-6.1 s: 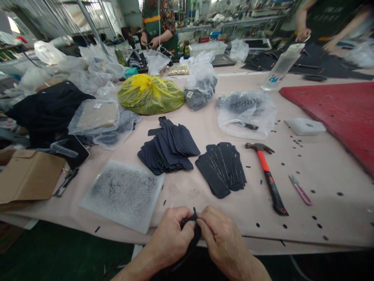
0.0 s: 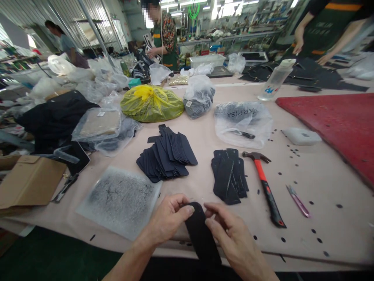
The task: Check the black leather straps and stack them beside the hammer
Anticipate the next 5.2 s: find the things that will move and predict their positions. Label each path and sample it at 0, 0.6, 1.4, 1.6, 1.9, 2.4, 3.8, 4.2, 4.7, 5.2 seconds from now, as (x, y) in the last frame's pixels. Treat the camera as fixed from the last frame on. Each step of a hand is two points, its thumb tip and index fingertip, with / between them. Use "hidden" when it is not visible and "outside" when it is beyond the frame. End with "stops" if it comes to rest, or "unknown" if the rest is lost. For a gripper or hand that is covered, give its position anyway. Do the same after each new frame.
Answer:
black leather strap: (202, 234) (187, 242) (186, 245) (185, 248) (181, 245) (179, 248) (221, 183) (215, 179) stops
black leather strap: hidden hidden hidden hidden hidden hidden hidden (188, 146) (188, 147) (195, 189)
left hand: (194, 208)/(193, 213) (199, 232)/(200, 230) (201, 237)/(206, 239) (199, 239)/(202, 238) (194, 232)/(195, 233) (191, 232)/(187, 236) (221, 172)/(218, 162) (204, 165)/(204, 160) (188, 152)/(189, 155) (173, 184)/(174, 192)
right hand: (208, 222)/(206, 217) (206, 209)/(207, 217) (206, 215)/(207, 216) (205, 219)/(204, 223) (205, 230)/(198, 234) (200, 229)/(195, 238) unknown

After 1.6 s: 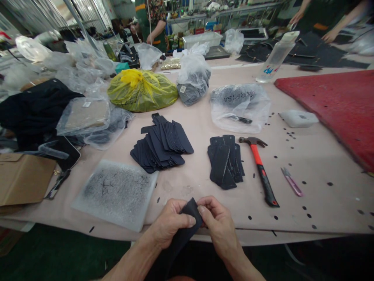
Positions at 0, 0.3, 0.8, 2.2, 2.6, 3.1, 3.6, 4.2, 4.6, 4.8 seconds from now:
black leather strap: (181, 234) (177, 232) (175, 234) (217, 170) (210, 167) stops
black leather strap: hidden hidden hidden hidden (182, 135) (182, 136) (190, 177) (187, 213) (186, 231) (187, 234)
left hand: (194, 225)/(198, 224) (190, 219)/(190, 219) (186, 219)/(183, 224) (217, 159)/(213, 149) (199, 153)/(199, 148) (182, 141)/(183, 144) (166, 174)/(169, 182) (181, 211)/(184, 206) (197, 221)/(196, 219) (196, 221)/(197, 220)
right hand: (200, 206)/(199, 209) (200, 216)/(193, 220) (196, 215)/(190, 224) unknown

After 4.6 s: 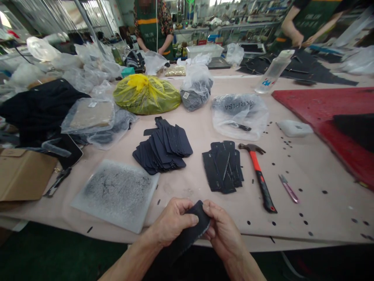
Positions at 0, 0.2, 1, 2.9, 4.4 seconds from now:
black leather strap: (188, 232) (188, 235) (189, 232) (182, 198) (196, 233)
left hand: (199, 222)/(198, 220) (199, 222)/(199, 221) (194, 223)/(189, 232) (173, 186)/(170, 178) (204, 232)/(208, 232)
right hand: (205, 205)/(208, 215) (202, 208)/(206, 216) (202, 219)/(197, 230) (247, 245)/(245, 242) (207, 208)/(208, 223)

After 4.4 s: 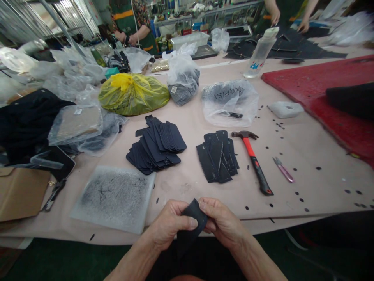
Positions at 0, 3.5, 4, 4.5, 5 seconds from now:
black leather strap: (189, 228) (202, 160) stops
black leather strap: hidden (197, 176) (194, 206) (196, 219) (183, 224)
left hand: (199, 226)/(203, 225) (178, 177)/(181, 181) (175, 204)/(179, 211) (187, 196)/(188, 194) (190, 219)/(193, 217)
right hand: (200, 201)/(204, 215) (238, 195)/(235, 190) (220, 191)/(216, 185) (197, 200)/(198, 208) (199, 198)/(200, 204)

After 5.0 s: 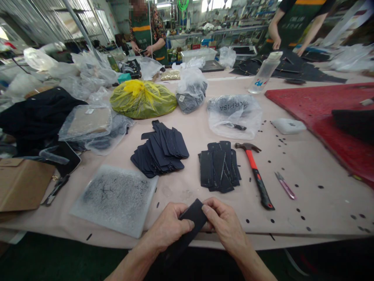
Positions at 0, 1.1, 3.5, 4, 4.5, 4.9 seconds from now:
black leather strap: (185, 230) (180, 238) (199, 171) stops
black leather strap: hidden hidden (180, 140) (181, 145) (199, 186) (194, 208)
left hand: (192, 226)/(195, 224) (193, 233)/(190, 234) (189, 156)/(189, 151) (176, 150)/(179, 151) (184, 187)/(190, 189) (183, 225)/(189, 220)
right hand: (202, 205)/(203, 212) (203, 226)/(196, 231) unknown

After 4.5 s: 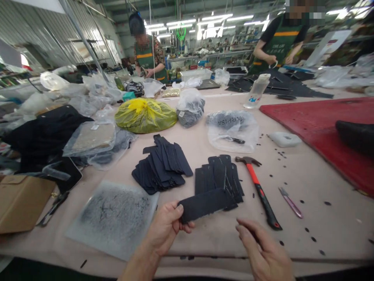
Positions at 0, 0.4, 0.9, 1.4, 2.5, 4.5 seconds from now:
black leather strap: (203, 205) (198, 229) (195, 257) (199, 263) (194, 262) (184, 220)
left hand: (188, 206)/(193, 208) (188, 250)/(193, 243) (202, 245)/(202, 245) (209, 249)/(215, 246) (200, 248)/(195, 258) (174, 209)/(171, 202)

